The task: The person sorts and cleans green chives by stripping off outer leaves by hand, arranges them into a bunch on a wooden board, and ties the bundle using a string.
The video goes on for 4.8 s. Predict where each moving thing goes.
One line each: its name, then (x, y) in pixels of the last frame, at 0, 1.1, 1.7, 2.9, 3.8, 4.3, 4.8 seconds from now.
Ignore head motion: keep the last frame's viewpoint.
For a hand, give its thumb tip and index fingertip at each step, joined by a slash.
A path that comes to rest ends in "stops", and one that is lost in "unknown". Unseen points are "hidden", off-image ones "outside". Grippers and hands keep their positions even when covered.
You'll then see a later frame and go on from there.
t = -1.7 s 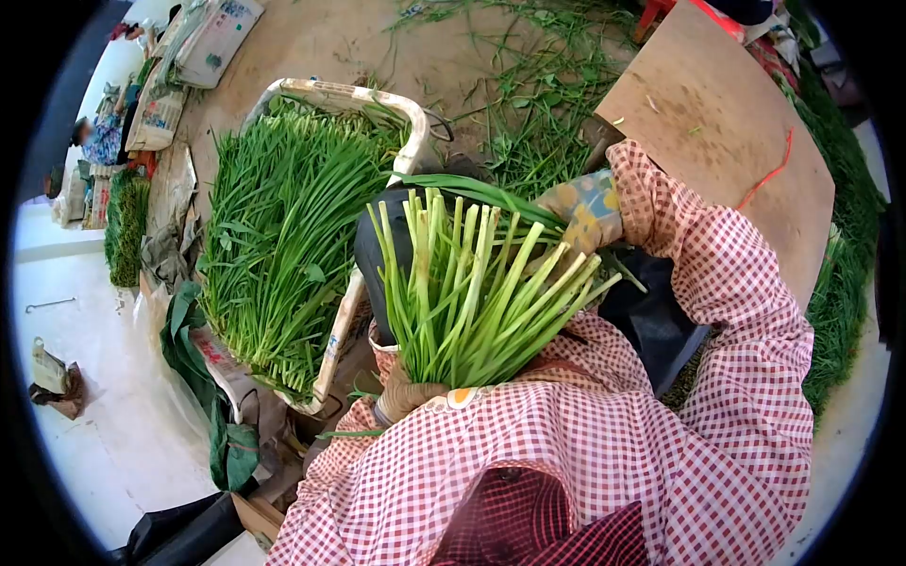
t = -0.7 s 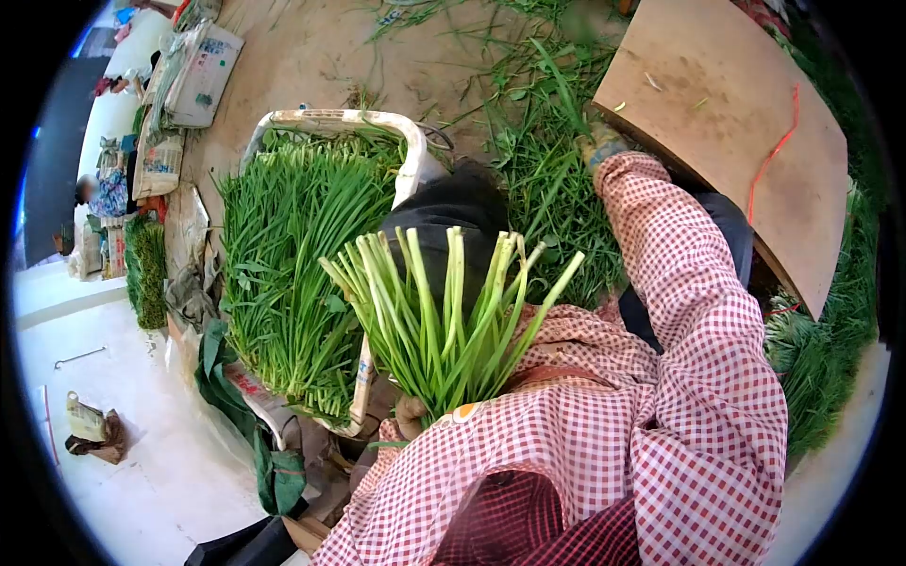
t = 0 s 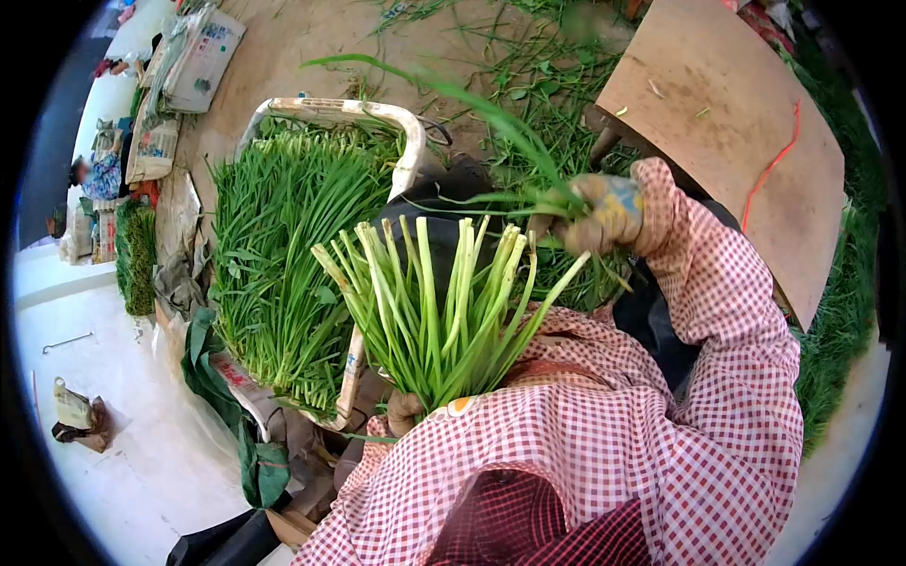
bunch of green chives: (442, 333) (438, 329) (459, 321) (485, 318) (500, 309) (498, 317) (479, 317)
loose green chive leaves: (521, 137) (455, 208) hidden hidden hidden hidden hidden
left hand: (445, 413)/(453, 377) (447, 403)/(449, 371) (464, 397)/(453, 349) (483, 388)/(450, 327) (486, 379)/(462, 318) (486, 378)/(470, 320) (459, 370)/(462, 320)
right hand: (561, 249)/(532, 239) (523, 226)/(524, 212) (539, 287)/(520, 273) (505, 258)/(487, 227) (529, 190)/(523, 188) (481, 256)/(475, 240) (510, 203)/(502, 192)

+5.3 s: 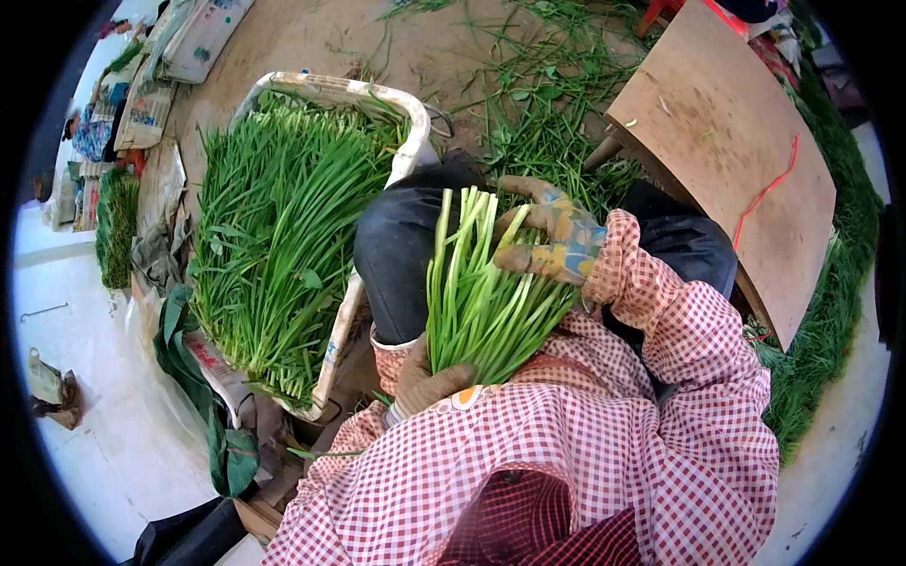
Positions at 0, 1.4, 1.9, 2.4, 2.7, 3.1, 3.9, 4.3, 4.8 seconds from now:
bunch of green chives: (484, 311) (479, 313) (478, 304) (481, 303) (484, 305) (460, 310) (535, 317) (556, 294) (562, 292)
left hand: (468, 366)/(455, 313) (455, 365)/(458, 318) (452, 358)/(449, 314) (461, 360)/(452, 311) (458, 359)/(451, 313) (442, 378)/(433, 322) (482, 360)/(465, 300) (567, 349)/(521, 227) (561, 338)/(544, 245)
right hand: (505, 260)/(502, 227) (499, 263)/(483, 244) (559, 181)/(565, 170) (505, 253)/(493, 242) (519, 242)/(516, 230) (568, 247)/(563, 232) (588, 190)/(545, 197) (586, 178)/(534, 189) (573, 224)/(566, 184)

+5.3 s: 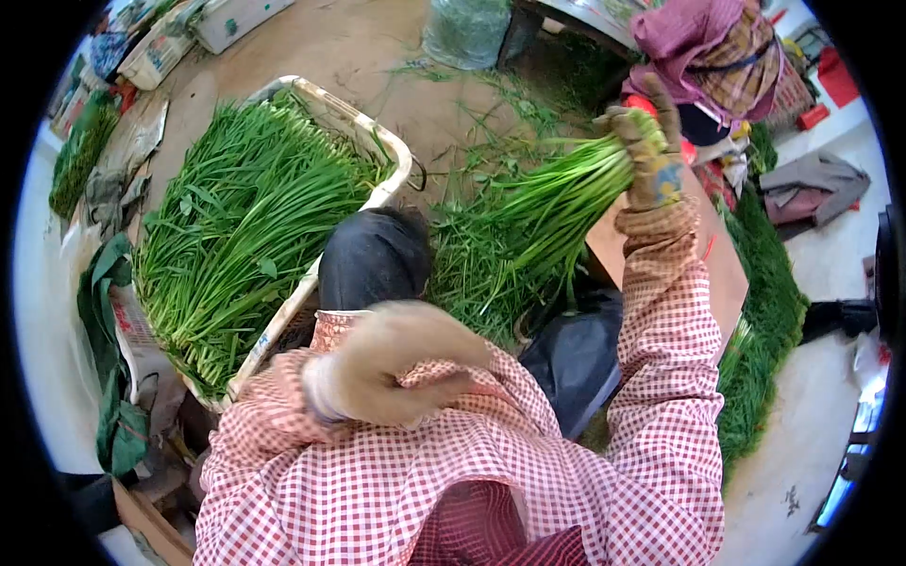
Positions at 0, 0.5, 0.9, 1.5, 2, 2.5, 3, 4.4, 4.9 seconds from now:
bunch of green chives: (559, 198) (483, 214) (458, 245) (467, 168) (711, 163) (617, 138) (554, 155) (667, 233) (676, 237)
left hand: (455, 384)/(480, 348) (497, 291)/(578, 299) (409, 234)/(495, 229) (480, 184)/(510, 163) (696, 205)/(703, 197) (626, 190)/(633, 183) (588, 176)/(592, 173) (631, 333)/(647, 313) (672, 235)/(679, 225)
right hand: (622, 118)/(631, 92) (516, 300)/(501, 260) (433, 435)/(408, 412) (573, 321)/(576, 283) (681, 198)/(726, 152) (628, 161)/(653, 115) (574, 269)/(609, 197) (676, 322)/(712, 293) (670, 323)/(704, 294)

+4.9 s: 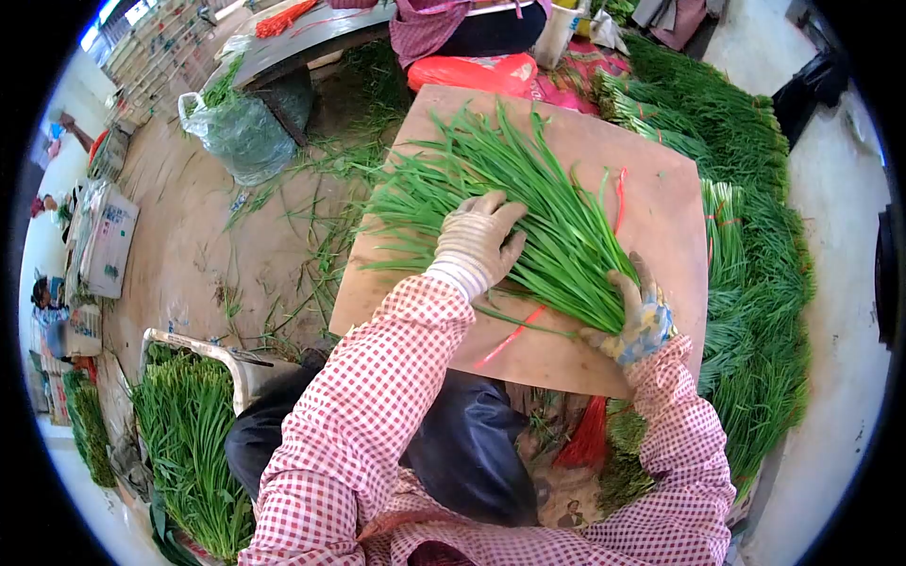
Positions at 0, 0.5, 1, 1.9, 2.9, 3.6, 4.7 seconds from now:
bunch of green chives: (524, 226) (537, 230) (540, 224) (537, 239) (552, 243) (560, 253) (563, 251)
yellowed chive leaf: hidden hidden hidden (505, 238) (505, 238) (556, 254) (650, 269)
left hand: (513, 232)/(514, 210) (512, 232)/(505, 219) (530, 231)/(517, 209) (581, 318)/(595, 298) (583, 305)/(592, 285) (591, 328)/(586, 314) (624, 325)/(634, 301)
right hand: (593, 334)/(622, 262) (592, 324)/(636, 253) (597, 324)/(635, 253) (616, 321)/(616, 297) (618, 346)/(632, 320) (633, 317)/(636, 303) (668, 302)/(657, 295)

